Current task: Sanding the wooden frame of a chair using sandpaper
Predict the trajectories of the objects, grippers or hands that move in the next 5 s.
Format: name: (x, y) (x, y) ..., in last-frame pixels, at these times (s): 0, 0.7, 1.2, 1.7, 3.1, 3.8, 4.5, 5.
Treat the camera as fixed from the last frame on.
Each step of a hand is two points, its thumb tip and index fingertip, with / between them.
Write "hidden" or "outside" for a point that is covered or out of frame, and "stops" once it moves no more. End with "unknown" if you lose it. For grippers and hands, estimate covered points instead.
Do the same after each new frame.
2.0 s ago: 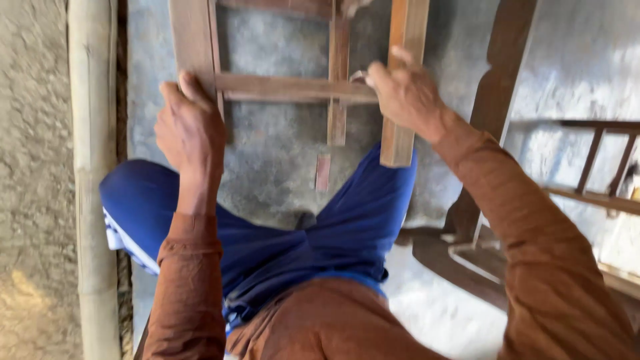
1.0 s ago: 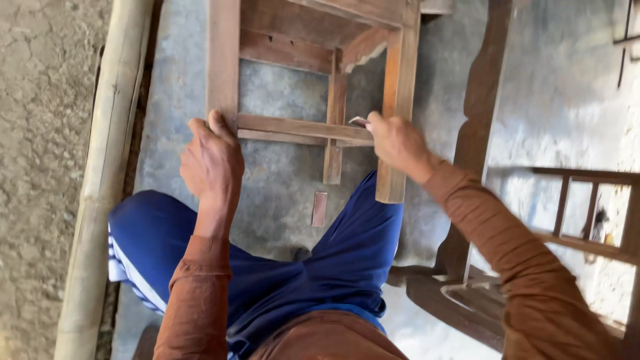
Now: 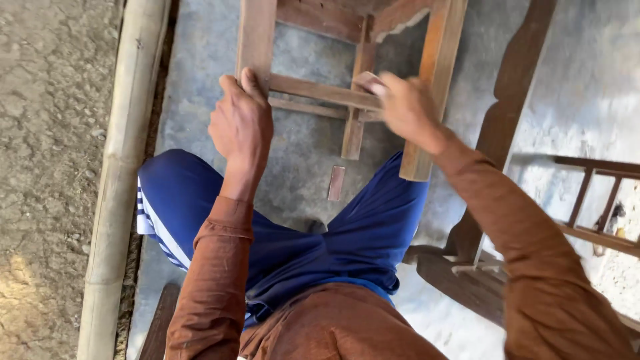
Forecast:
wooden chair: (330, 12) (326, 11) outside outside outside outside outside outside
folded piece of sandpaper: (369, 83) (331, 80) (305, 84) (293, 76) (287, 97) (288, 82) hidden hidden
left hand: (249, 77)/(242, 101) (250, 76)/(244, 101) (246, 69)/(231, 90) (261, 73)/(251, 97) (263, 84)/(253, 110) (257, 87)/(246, 108) (246, 101)/(237, 117) unknown
right hand: (375, 96)/(380, 101) (336, 82)/(336, 86) (308, 86)/(313, 82) (296, 81)/(297, 86) (298, 90)/(294, 100) (293, 89)/(289, 94) (294, 113)/(294, 117) (284, 107)/(285, 118)

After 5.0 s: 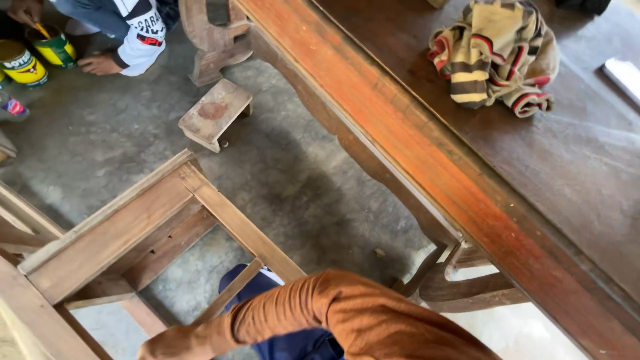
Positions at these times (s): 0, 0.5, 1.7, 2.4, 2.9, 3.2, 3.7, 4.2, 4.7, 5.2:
wooden chair: (143, 238) (142, 244) (169, 241) (195, 239) (218, 224) (225, 220) (195, 243) (156, 259) (168, 287) (183, 286)
folded piece of sandpaper: hidden hidden outside hidden hidden hidden hidden hidden hidden (249, 316)
right hand: outside outside outside (186, 339)/(175, 346) (166, 341)/(162, 340) (243, 296)/(229, 291) (240, 284)/(234, 285) (216, 326)/(204, 324) (227, 328)/(209, 324) (261, 318)/(242, 311)

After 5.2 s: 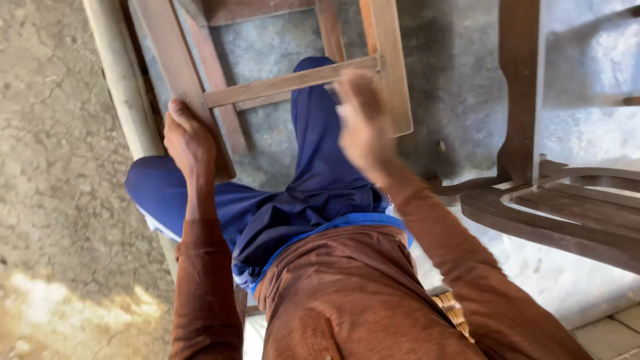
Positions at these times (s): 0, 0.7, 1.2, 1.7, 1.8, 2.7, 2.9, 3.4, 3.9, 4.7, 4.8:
wooden chair: (265, 8) outside outside outside outside outside outside outside outside outside outside
folded piece of sandpaper: (335, 92) (436, 66) (427, 62) (411, 108) (402, 131) (363, 107) (364, 112) (359, 74) (346, 64) (352, 59) (350, 34)
left hand: (172, 99)/(190, 115) (237, 92)/(201, 107) (228, 100)/(203, 108) (223, 131)/(195, 139) (216, 145)/(188, 153) (188, 165)/(154, 165) (186, 163)/(152, 149) (356, 115)/(343, 71) (359, 86)/(340, 63) (361, 73)/(351, 49) (358, 46)/(344, 26)
right hand: (343, 103)/(335, 81) (445, 69)/(439, 56) (432, 69)/(424, 53) (408, 113)/(405, 99) (397, 136)/(395, 120) (369, 94)/(365, 100) (381, 95)/(369, 116) (373, 77)/(362, 81) (387, 94)/(374, 85) (387, 87)/(375, 88) (385, 84)/(374, 82)

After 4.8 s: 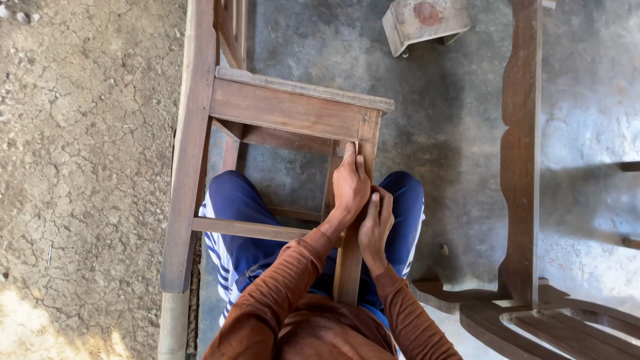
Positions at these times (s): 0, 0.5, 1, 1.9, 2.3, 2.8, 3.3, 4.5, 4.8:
folded piece of sandpaper: (355, 149) (354, 170) (356, 158) (352, 155) (352, 165) (350, 171) (352, 149) (349, 169) (347, 160)
left hand: (359, 159)/(352, 142) (357, 181)/(351, 160) (360, 169)/(355, 148) (354, 164)/(351, 144) (354, 175)/(350, 157) (354, 181)/(349, 163) (355, 158)/(350, 142) (353, 179)/(351, 170) (349, 168)/(350, 161)
right hand: (378, 192)/(370, 187) (378, 193)/(369, 190) (380, 198)/(370, 192) (375, 193)/(365, 193) (375, 191)/(367, 192) (371, 192)/(367, 192) (374, 193)/(367, 190) (367, 195)/(363, 195) (363, 192)/(358, 191)

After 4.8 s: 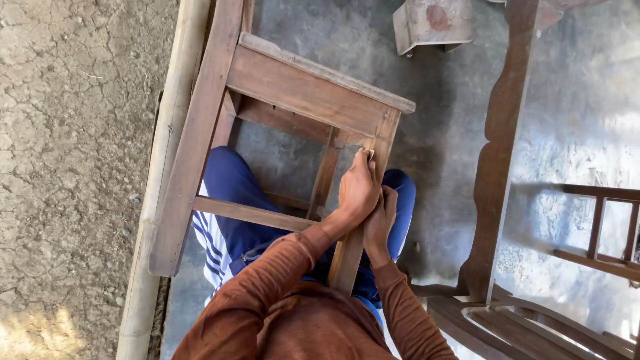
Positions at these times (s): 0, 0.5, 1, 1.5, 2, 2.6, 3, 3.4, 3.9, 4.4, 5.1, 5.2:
wooden chair: (302, 94) (301, 86) (304, 81) (306, 83) (305, 82) (308, 81) (306, 93) (296, 103) (296, 102) (300, 92) (307, 76) (303, 81)
folded piece of sandpaper: (369, 155) (371, 143) (367, 164) (364, 174) (369, 153) (371, 171) (368, 176) (368, 146) (367, 150) (362, 173) (366, 174) (368, 160)
left hand: (371, 164)/(370, 156) (378, 155)/(371, 154) (375, 175)/(367, 168) (371, 180)/(365, 181) (379, 160)/(370, 162) (373, 179)/(372, 169) (370, 191)/(366, 176) (373, 164)/(370, 151) (368, 165)/(365, 149) (373, 192)/(364, 181) (370, 191)/(365, 172) (377, 159)/(372, 143)
right hand: (380, 189)/(373, 188) (382, 188)/(374, 186) (386, 184)/(374, 183) (386, 186)/(371, 188) (386, 181)/(375, 182) (388, 181)/(382, 181) (388, 185)/(380, 186) (385, 189)/(370, 192) (383, 189)/(373, 189) (379, 180)/(374, 183) (392, 178)/(385, 179) (385, 181)/(372, 187)

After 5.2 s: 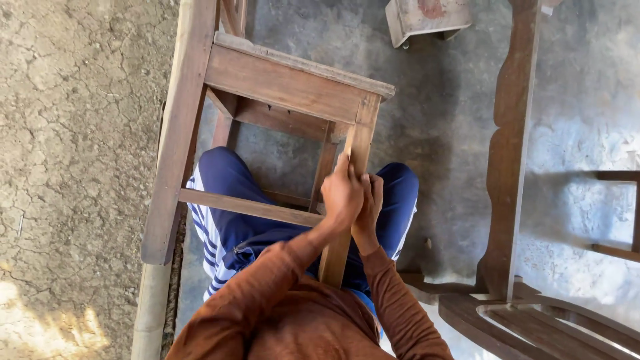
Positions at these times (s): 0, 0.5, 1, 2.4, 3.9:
wooden chair: (280, 85) (283, 85) (283, 87) (287, 106) (247, 139)
folded piece of sandpaper: (348, 155) (348, 145) (347, 170) (353, 173) (292, 201)
left hand: (355, 154)/(352, 139) (357, 154)/(348, 142) (354, 194)/(343, 167) (368, 176)/(352, 140) (283, 197)/(282, 188)
right hand: (365, 175)/(354, 182) (373, 173)/(361, 177) (371, 169)/(365, 174) (355, 189)/(351, 196) (292, 215)/(289, 178)

